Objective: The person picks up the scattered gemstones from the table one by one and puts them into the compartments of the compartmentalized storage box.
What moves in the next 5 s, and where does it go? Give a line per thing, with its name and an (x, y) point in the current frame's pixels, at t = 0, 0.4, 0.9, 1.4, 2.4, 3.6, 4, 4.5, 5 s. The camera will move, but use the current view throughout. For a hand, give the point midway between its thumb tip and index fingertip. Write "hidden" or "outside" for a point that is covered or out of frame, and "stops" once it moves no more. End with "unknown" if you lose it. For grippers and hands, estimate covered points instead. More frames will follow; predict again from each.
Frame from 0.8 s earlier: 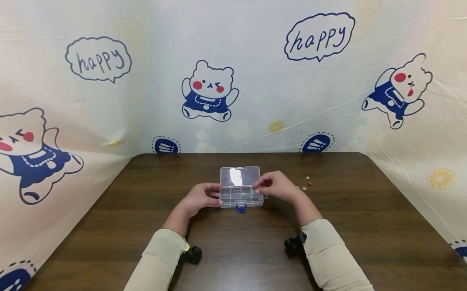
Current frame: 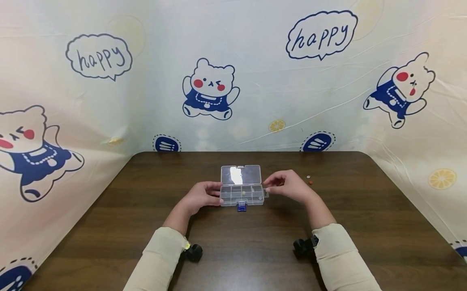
right hand: (259, 188) (266, 188) (277, 187) (287, 185) (297, 193) (297, 201) (297, 200) (296, 195) (293, 190)

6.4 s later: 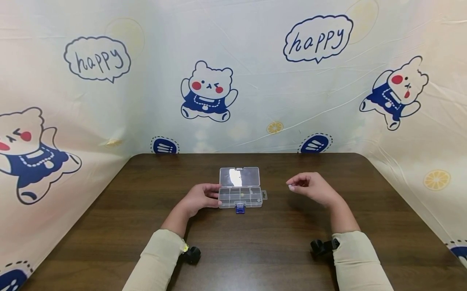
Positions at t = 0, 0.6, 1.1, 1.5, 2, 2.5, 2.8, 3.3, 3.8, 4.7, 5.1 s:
white gemstone: (291, 188) (285, 188) (280, 189) (276, 190) (270, 193) (265, 191) (261, 190) (254, 187) (250, 188) (246, 194) (245, 196)
right hand: (282, 187) (276, 187) (271, 189) (268, 189) (261, 192) (256, 190) (251, 190) (246, 187) (241, 188) (237, 195) (237, 196)

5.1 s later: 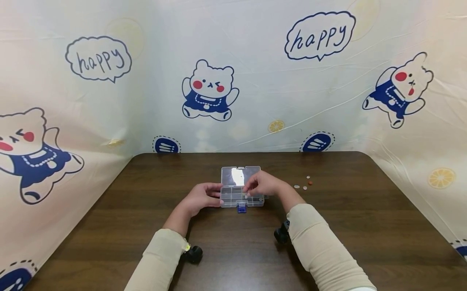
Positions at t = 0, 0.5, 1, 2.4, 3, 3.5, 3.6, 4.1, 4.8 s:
right hand: (239, 195) (241, 193) (245, 191) (266, 190) (278, 188) (285, 186) (287, 186) (296, 184) (300, 187)

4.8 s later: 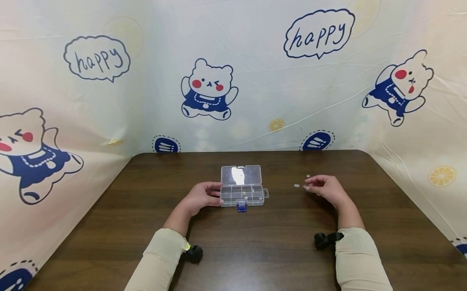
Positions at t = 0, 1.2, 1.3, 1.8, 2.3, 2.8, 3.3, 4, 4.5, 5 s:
pale translucent gemstone: (305, 187) (305, 188) (305, 188) (305, 188) (302, 183) (299, 180) (294, 179) (287, 178) (282, 179) (278, 180)
right hand: (300, 186) (298, 189) (298, 189) (298, 190) (296, 184) (293, 179) (288, 178) (281, 178) (276, 179) (272, 180)

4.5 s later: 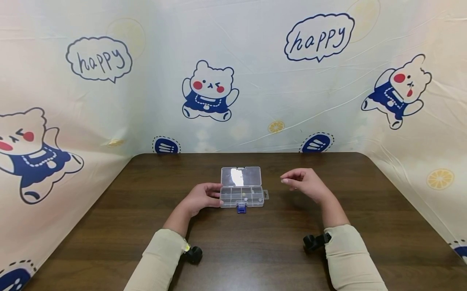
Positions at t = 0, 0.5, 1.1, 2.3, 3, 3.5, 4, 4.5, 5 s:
pale translucent gemstone: (282, 180) (278, 181) (273, 182) (259, 186) (250, 183) (242, 182) (238, 183) (236, 186) (236, 187)
right hand: (276, 180) (272, 182) (266, 182) (252, 187) (242, 184) (235, 183) (231, 184) (229, 187) (229, 188)

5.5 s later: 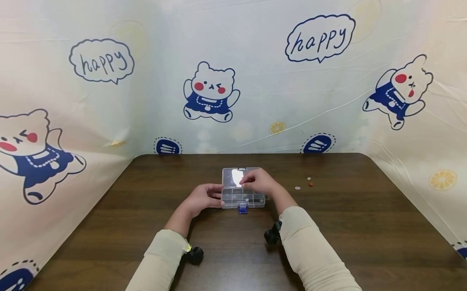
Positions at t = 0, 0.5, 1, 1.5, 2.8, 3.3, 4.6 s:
right hand: (235, 186) (239, 185) (246, 184) (254, 184) (277, 181) (286, 182) (291, 188)

